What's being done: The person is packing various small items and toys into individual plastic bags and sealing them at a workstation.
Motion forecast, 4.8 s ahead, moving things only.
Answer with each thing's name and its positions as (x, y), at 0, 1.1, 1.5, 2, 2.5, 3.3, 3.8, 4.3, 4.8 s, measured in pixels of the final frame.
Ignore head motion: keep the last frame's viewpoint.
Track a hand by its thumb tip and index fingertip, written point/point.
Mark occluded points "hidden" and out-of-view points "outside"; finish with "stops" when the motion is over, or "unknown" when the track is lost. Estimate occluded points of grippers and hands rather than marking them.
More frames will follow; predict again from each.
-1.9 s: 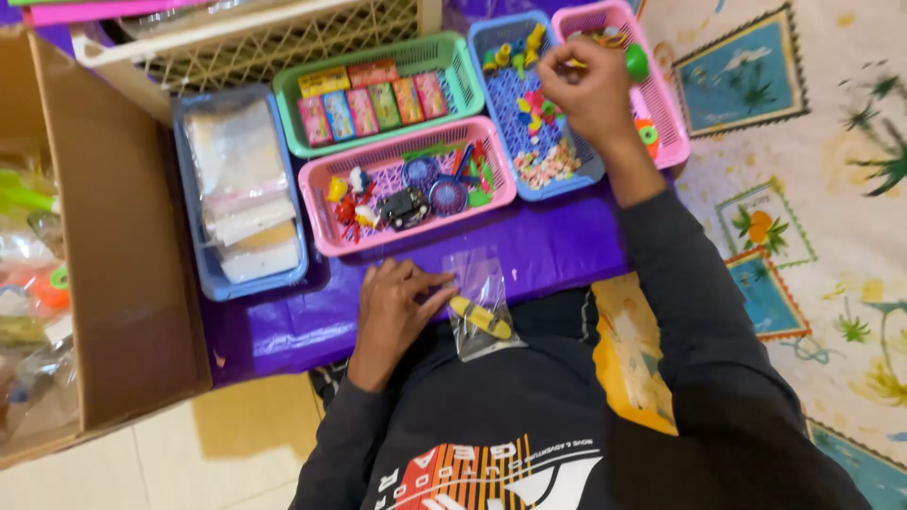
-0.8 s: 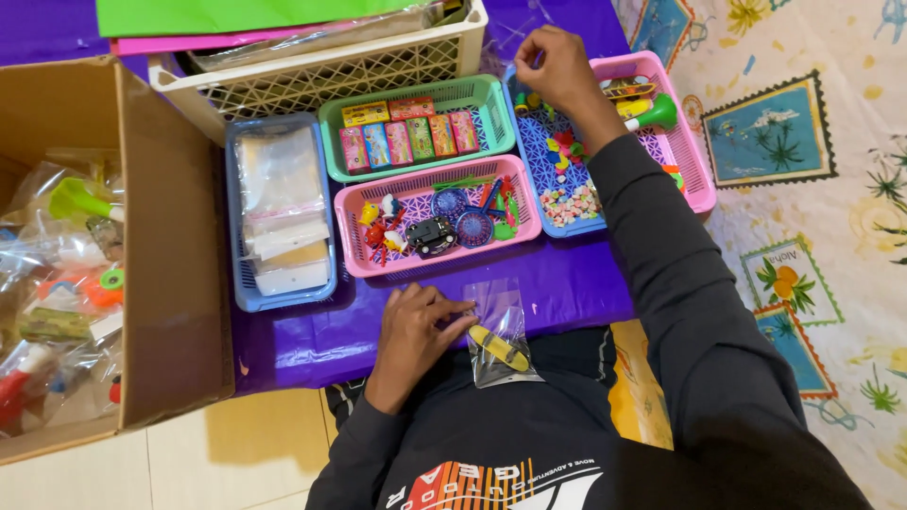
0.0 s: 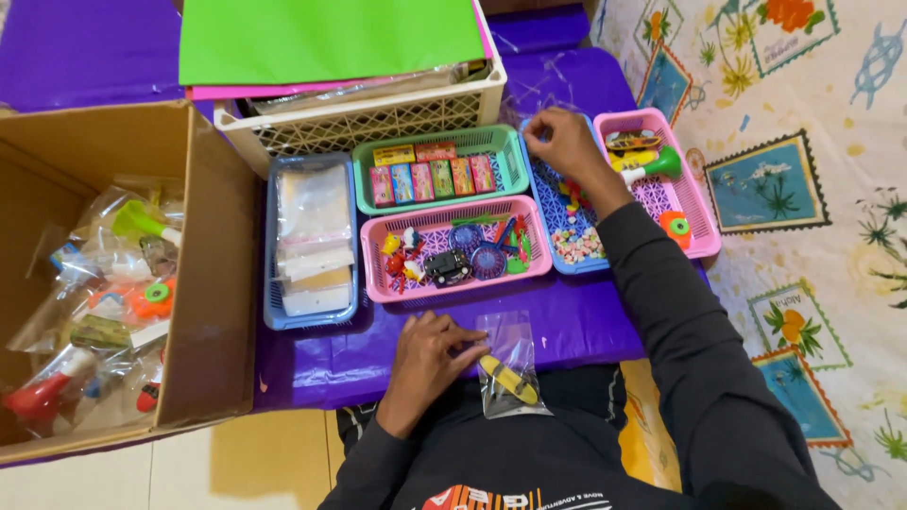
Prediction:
left hand: (485, 354)/(483, 338) (481, 336)/(478, 331) (476, 338)/(466, 301) (475, 339)/(468, 307) (473, 326)/(471, 313) (474, 328)/(472, 303) (471, 325)/(467, 299) (470, 319)/(468, 309) (470, 315)/(463, 308)
right hand: (526, 139)/(529, 135) (507, 303)/(505, 297) (505, 327)/(506, 301) (508, 329)/(506, 300) (506, 324)/(500, 308) (512, 316)/(507, 303) (509, 322)/(507, 305) (507, 316)/(502, 298) (511, 311)/(503, 298)

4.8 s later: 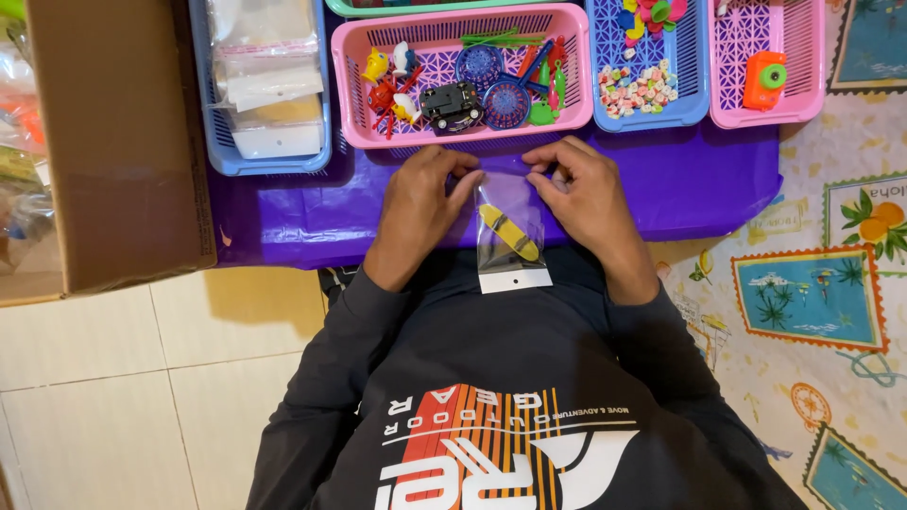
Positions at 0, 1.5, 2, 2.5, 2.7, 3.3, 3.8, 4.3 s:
left hand: (481, 176)/(474, 166) (479, 226)/(485, 191) (479, 184)/(474, 171) (464, 180)/(469, 154) (463, 174)/(469, 157) (473, 174)/(469, 166) (487, 184)/(470, 162) (484, 184)/(485, 166)

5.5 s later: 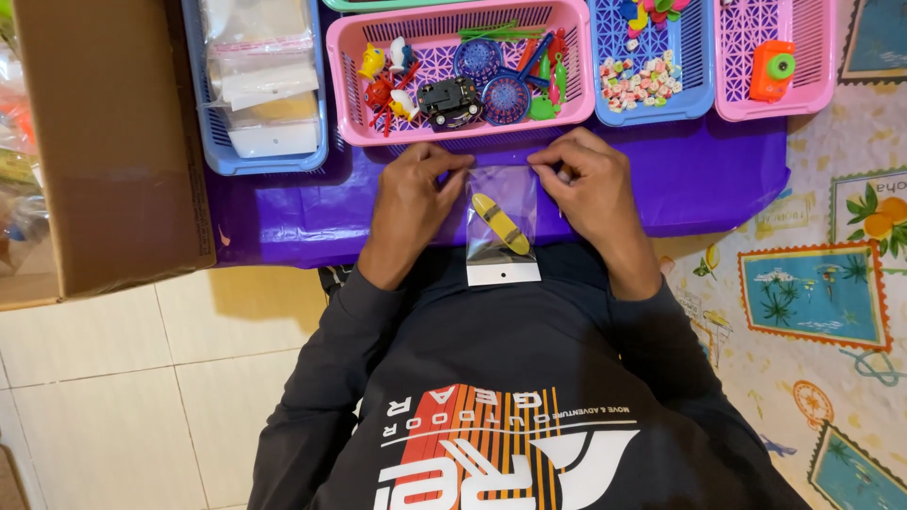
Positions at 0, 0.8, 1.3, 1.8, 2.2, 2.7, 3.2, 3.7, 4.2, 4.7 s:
left hand: (463, 172)/(472, 161) (459, 176)/(462, 179) (461, 182)/(468, 173) (443, 194)/(458, 176) (476, 190)/(494, 157) (472, 199)/(474, 176) (469, 197)/(473, 179) (477, 188)/(456, 155) (477, 184)/(464, 138) (480, 192)/(464, 139)
right hand: (538, 165)/(532, 157) (534, 176)/(535, 175) (537, 172)/(539, 178) (555, 186)/(535, 171) (560, 177)/(525, 159) (570, 180)/(529, 176) (569, 183)/(526, 179) (519, 175)/(510, 146) (508, 193)/(514, 147) (520, 194)/(521, 189)

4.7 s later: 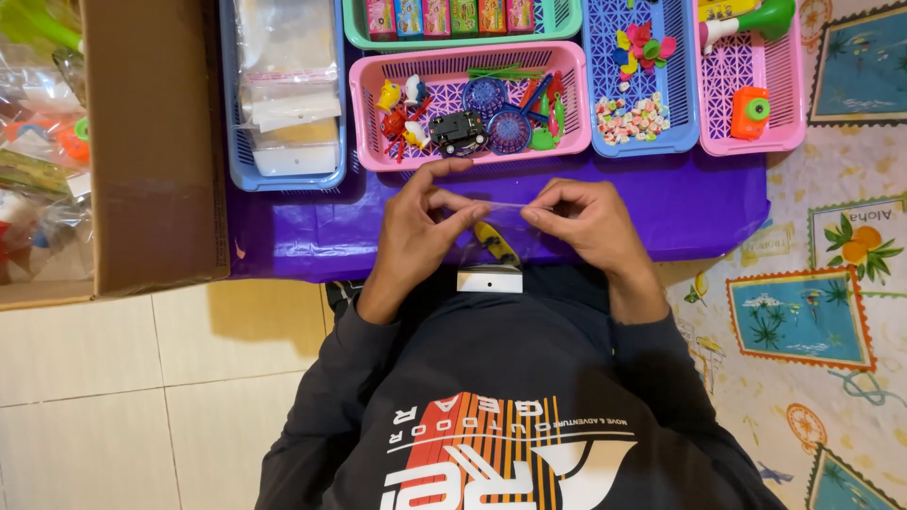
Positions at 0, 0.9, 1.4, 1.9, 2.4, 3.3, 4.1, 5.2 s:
clear bag with yellow toy skateboard: (495, 244) (479, 231) (424, 223) (413, 226) (458, 217) (492, 227) (483, 231) (475, 231)
left hand: (488, 211)/(475, 163) (489, 204)/(477, 151) (433, 194)/(416, 143) (399, 192)/(390, 154) (435, 183)/(436, 140) (475, 205)/(481, 155) (460, 204)/(462, 142) (450, 201)/(451, 137)
right hand: (524, 215)/(525, 211) (508, 201)/(510, 169) (466, 182)/(464, 154) (460, 180)/(471, 180) (486, 172)/(503, 180) (493, 203)/(512, 198) (520, 191)/(525, 190) (514, 193)/(521, 193)

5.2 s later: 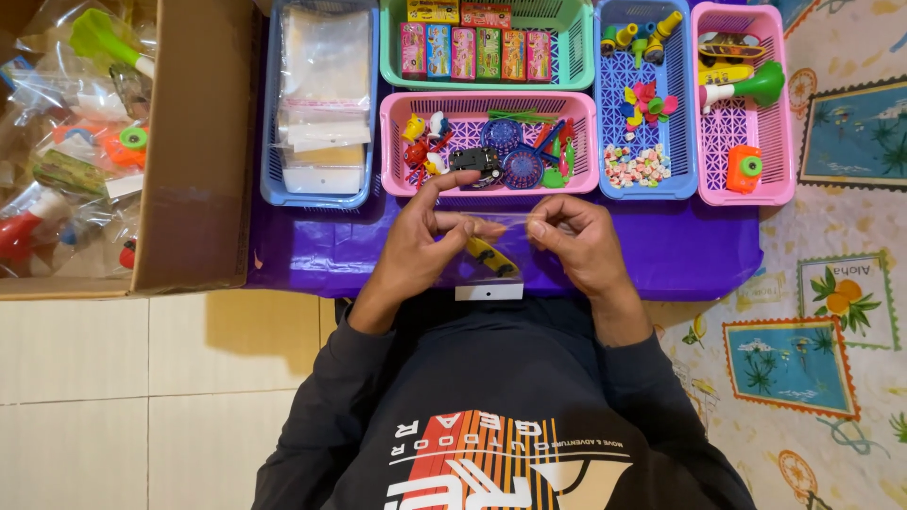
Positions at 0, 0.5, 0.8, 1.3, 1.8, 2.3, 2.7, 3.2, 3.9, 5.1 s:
clear bag with yellow toy skateboard: (492, 256) (489, 261) (489, 260) (488, 260) (489, 261) (513, 261) (482, 224) (384, 173) (110, 122) (110, 122)
left hand: (470, 228)/(475, 170) (473, 232)/(479, 172) (469, 232)/(476, 179) (469, 230)/(450, 218) (473, 232)/(454, 217) (502, 253)/(490, 190) (470, 234)/(469, 207) (226, 237)/(165, 205) (179, 233)/(156, 232) (191, 226)/(158, 221)
right hand: (528, 225)/(534, 225) (525, 228)/(529, 229) (523, 224)/(527, 226) (521, 227)/(526, 231) (526, 228)/(530, 233) (553, 208)/(552, 211) (506, 238)/(506, 223) (401, 192)/(405, 184) unknown

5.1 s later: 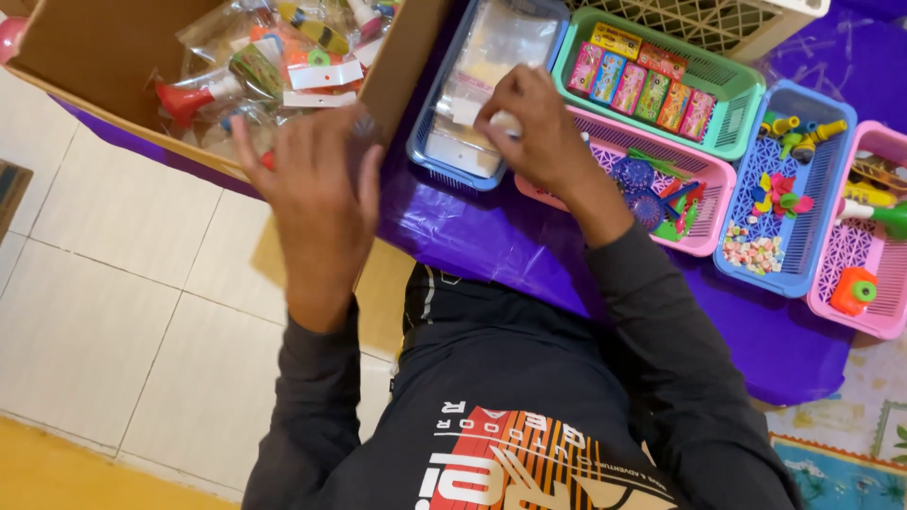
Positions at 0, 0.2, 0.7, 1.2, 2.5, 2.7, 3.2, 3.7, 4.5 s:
empty clear plastic bag with white header: hidden hidden hidden (476, 131) (479, 135) (477, 143) (490, 163) (650, 181) (666, 278)
left hand: (381, 149)/(363, 134) (448, 172)/(459, 168) (451, 149)/(436, 122) (457, 153)/(433, 113) (474, 143)/(459, 109) (469, 142)/(468, 108) (452, 131)/(476, 108) (427, 161)/(489, 96) (451, 213)/(489, 170)
right hand: (476, 126)/(484, 125) (470, 162)/(472, 156) (505, 152)/(489, 159) (477, 149)/(479, 135) (488, 131)/(486, 135) (481, 142)/(483, 139) (506, 197)/(496, 195) (698, 140)/(688, 131) (727, 246)/(735, 250)

